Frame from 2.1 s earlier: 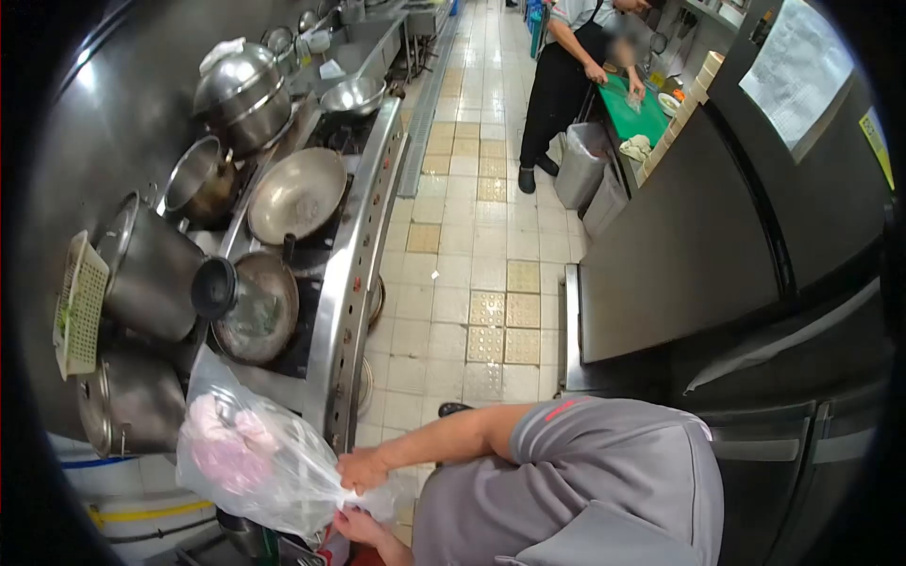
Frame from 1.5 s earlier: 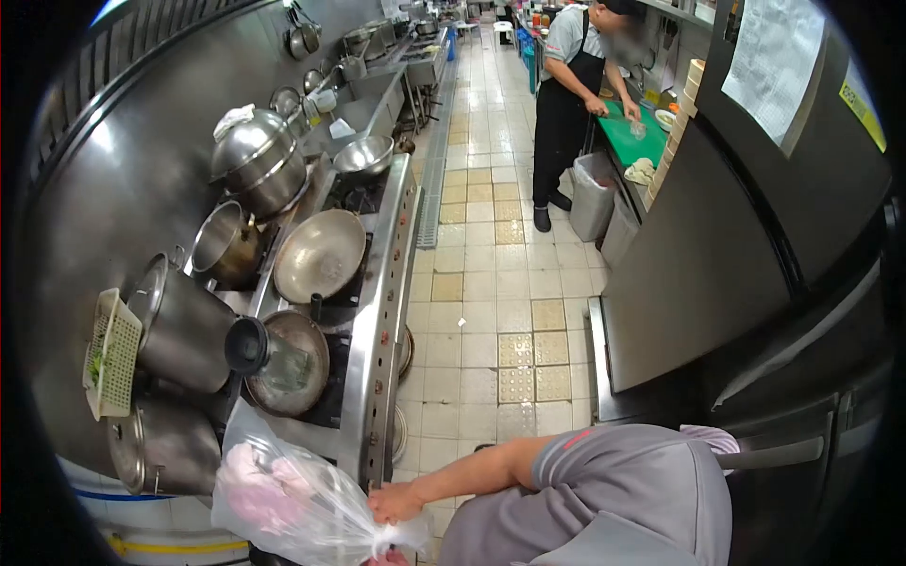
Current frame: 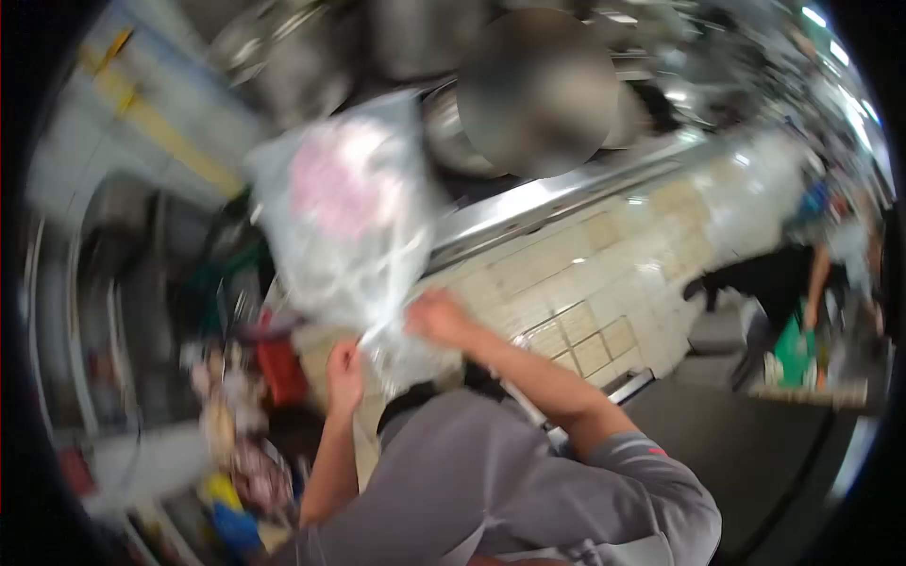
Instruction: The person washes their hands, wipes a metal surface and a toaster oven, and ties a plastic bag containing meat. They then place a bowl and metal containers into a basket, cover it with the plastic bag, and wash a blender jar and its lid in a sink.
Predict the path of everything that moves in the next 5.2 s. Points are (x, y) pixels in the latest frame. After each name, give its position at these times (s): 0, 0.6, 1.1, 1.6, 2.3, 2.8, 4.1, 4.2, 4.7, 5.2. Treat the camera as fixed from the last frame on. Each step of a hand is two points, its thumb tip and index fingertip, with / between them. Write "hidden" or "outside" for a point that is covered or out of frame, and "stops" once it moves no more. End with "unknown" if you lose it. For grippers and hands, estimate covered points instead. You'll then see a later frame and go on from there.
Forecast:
large clear plastic bag: (350, 226) (371, 219) (369, 224) (345, 225) (343, 222) (343, 226) (360, 227) (363, 229) (382, 214) (339, 208)
left hand: (356, 348)/(357, 351) (373, 332)/(367, 326) (386, 344)/(377, 334) (377, 316)/(375, 308) (370, 309)/(367, 306) (358, 324)/(345, 315) (285, 350)/(284, 337) (269, 359)/(267, 346) (328, 276)/(324, 268) (232, 240)/(229, 230)
right hand: (411, 326)/(411, 321) (397, 334)/(398, 327) (391, 335)/(393, 331) (402, 296)/(402, 296) (396, 311)/(392, 294) (397, 359)/(397, 347) (483, 275)/(488, 267) (503, 256)/(500, 257) (503, 187)/(502, 168) (489, 218)/(478, 213)

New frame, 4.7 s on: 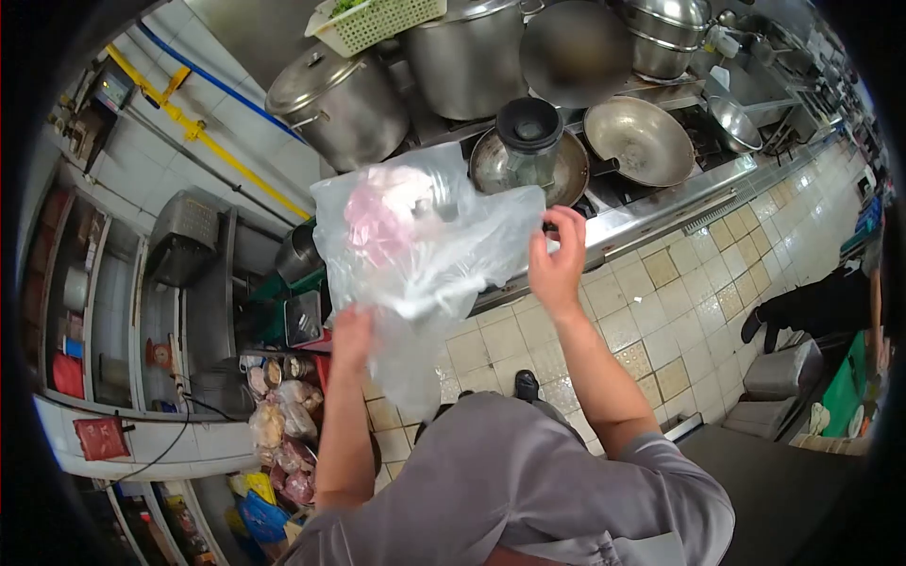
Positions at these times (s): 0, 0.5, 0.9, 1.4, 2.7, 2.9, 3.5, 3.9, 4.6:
large clear plastic bag: (418, 262) (396, 255) (393, 234) (413, 229) (398, 242) (400, 238) (393, 253) (404, 237) (419, 221)
left hand: (372, 311)/(370, 303) (291, 271)/(290, 262) (281, 287)/(300, 270) (309, 243)/(309, 195) (377, 191)/(375, 173) (382, 196)/(383, 177) (389, 212)/(386, 202) (368, 158)/(373, 145) (331, 244)/(324, 214)
right hand: (524, 240)/(524, 222) (526, 264)/(517, 258) (427, 249)/(420, 226) (368, 291)/(369, 287) (430, 232)/(435, 223) (434, 240)/(441, 236) (407, 252)/(411, 231) (381, 223)/(388, 223) (420, 253)/(414, 245)

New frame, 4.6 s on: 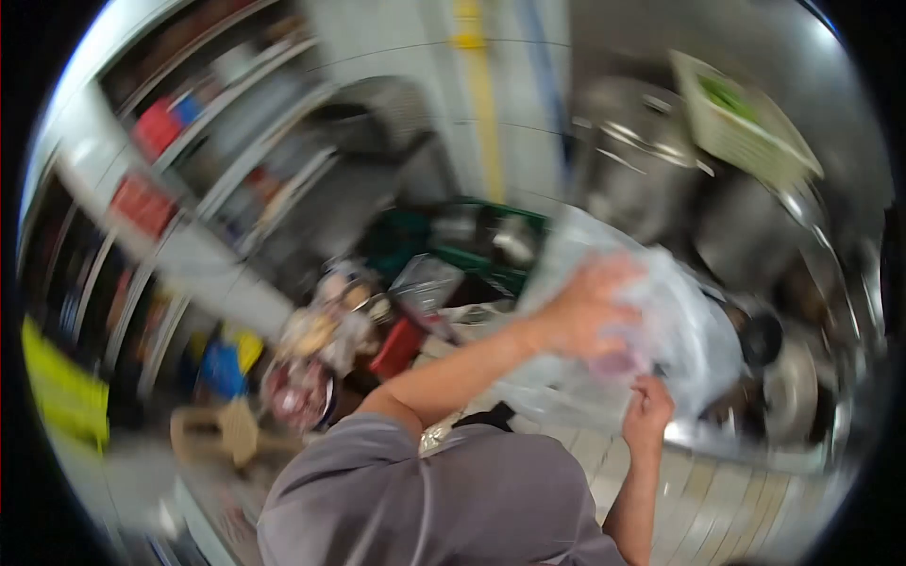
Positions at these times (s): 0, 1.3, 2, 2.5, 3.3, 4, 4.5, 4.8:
bundle of pink and white cloths: (617, 354) (623, 396) outside outside (579, 545) (355, 254) (331, 213) (319, 207)
small pale pink cloth: hidden hidden hidden (618, 345) (620, 375) hidden hidden hidden
left hand: (611, 341)/(631, 311) (332, 420)/(331, 399) (560, 424)/(582, 415) (589, 382)/(613, 356) (608, 364)/(620, 347) (331, 235)/(353, 233) (313, 193)/(307, 201) (351, 182)/(336, 171)
right hand: (644, 392)/(645, 382) (652, 426)/(679, 400) outside outside outside (329, 277)/(331, 242) (438, 378)/(448, 376) (545, 382)/(552, 372)

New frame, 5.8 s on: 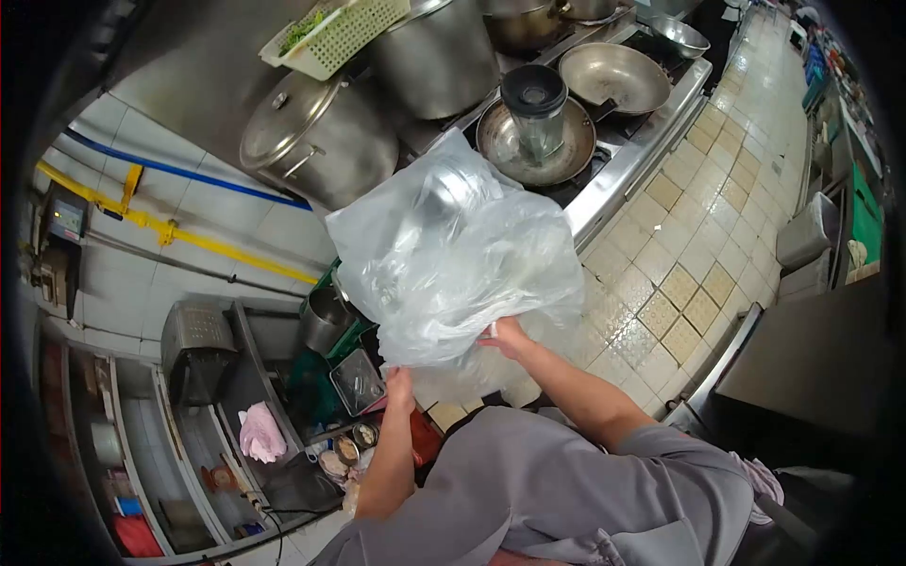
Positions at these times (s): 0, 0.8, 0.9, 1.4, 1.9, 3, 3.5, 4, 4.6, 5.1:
large clear plastic bag: (456, 262) (458, 264) (458, 270) (547, 334) (687, 329) (855, 195) (865, 221) (858, 232) (863, 225) (863, 205)
white plastic basket with bowl and metal dishes: (467, 297) (467, 315) (476, 320) (550, 364) (674, 351) (838, 209) (849, 229) (846, 242) (850, 232) (854, 218)
left hand: (407, 362)/(406, 354) (352, 277)/(339, 267) (354, 293)/(342, 270) (449, 453)/(459, 416) (605, 304)/(615, 304) (843, 139)/(846, 152) (857, 174)/(857, 182) (862, 190)/(865, 197) (865, 163)/(866, 165) (843, 169)/(842, 177)
right hand: (480, 313)/(479, 308) (509, 345)/(508, 332) (519, 358)/(518, 342) (623, 391)/(625, 376) (718, 417)/(718, 408) (846, 240)/(848, 246) (854, 210)/(855, 224) (860, 207)/(855, 214) (850, 187)/(848, 195) (846, 175)/(843, 174)

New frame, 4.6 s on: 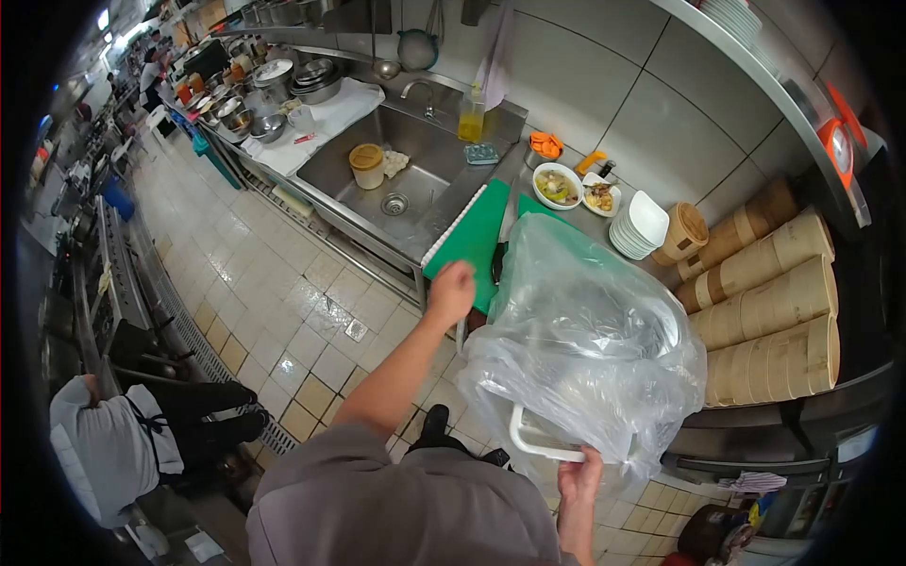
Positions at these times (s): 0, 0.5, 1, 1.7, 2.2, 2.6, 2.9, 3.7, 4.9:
large clear plastic bag: (587, 340) (571, 349) (585, 348) (579, 340) (578, 352) (594, 354) (592, 356) (597, 362) (649, 407)
white plastic basket with bowl and metal dishes: (583, 368) (576, 370) (580, 383) (581, 386) (580, 395) (584, 400) (577, 399) (581, 415) (588, 441)
left hand: (471, 282)/(471, 275) (523, 419)/(534, 420) (508, 426)/(517, 422) (503, 426)/(514, 422) (516, 433)/(526, 428) (526, 440)/(532, 436) (491, 451)/(499, 448) (535, 364)/(549, 387) (682, 424)/(700, 411)
right hand: (589, 444)/(587, 436) (556, 436)/(541, 431) (640, 423)/(640, 408) (670, 391)/(670, 385) (685, 383)/(680, 377) (587, 456)/(579, 445) (591, 457)/(584, 448) (593, 467)/(586, 459) (583, 486)/(588, 472)

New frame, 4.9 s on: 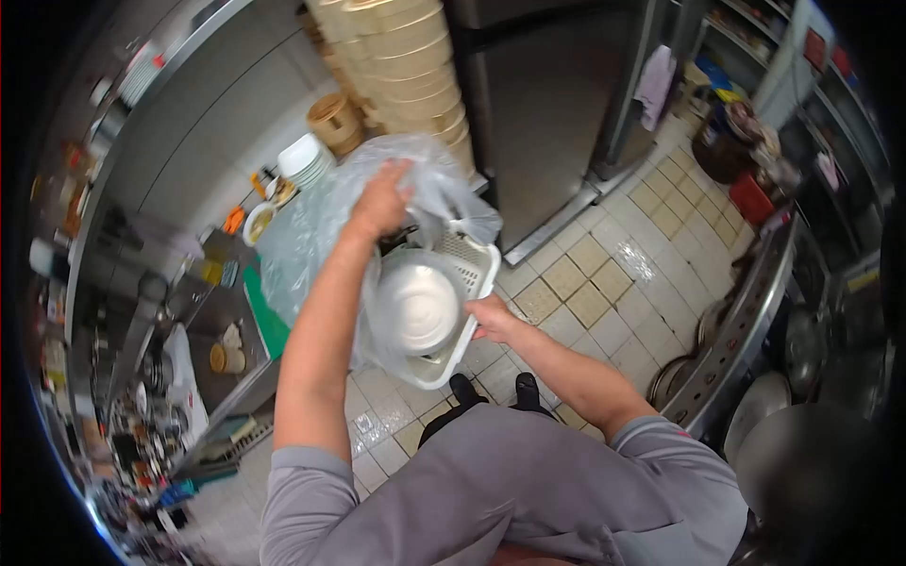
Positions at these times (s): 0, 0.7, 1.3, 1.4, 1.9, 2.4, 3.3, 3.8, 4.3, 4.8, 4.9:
large clear plastic bag: (361, 233) (346, 245) (376, 264) (372, 264) (329, 260) (345, 264) (337, 267) (331, 256) (341, 264) (350, 268) (356, 267)
white plastic basket with bowl and metal dishes: (413, 290) (401, 301) (430, 317) (427, 323) (366, 290) (379, 293) (371, 312) (376, 315) (380, 324) stops
left hand: (406, 195)/(406, 168) (317, 347)/(311, 342) (304, 305)/(317, 296) (276, 286)/(289, 278) (351, 387)/(363, 387) (356, 367)/(353, 356) (344, 389)/(343, 372) (346, 400)/(348, 384) (341, 401)/(345, 387) stops
right hand: (465, 309)/(463, 296) (465, 308)/(465, 292) (496, 319)/(489, 302) (493, 324)/(485, 309) (406, 313)/(408, 301) (462, 314)/(467, 303) (457, 251)/(447, 244) (401, 177)/(399, 173) (449, 285)/(448, 271) (472, 299)/(476, 298) (481, 300)/(485, 301)

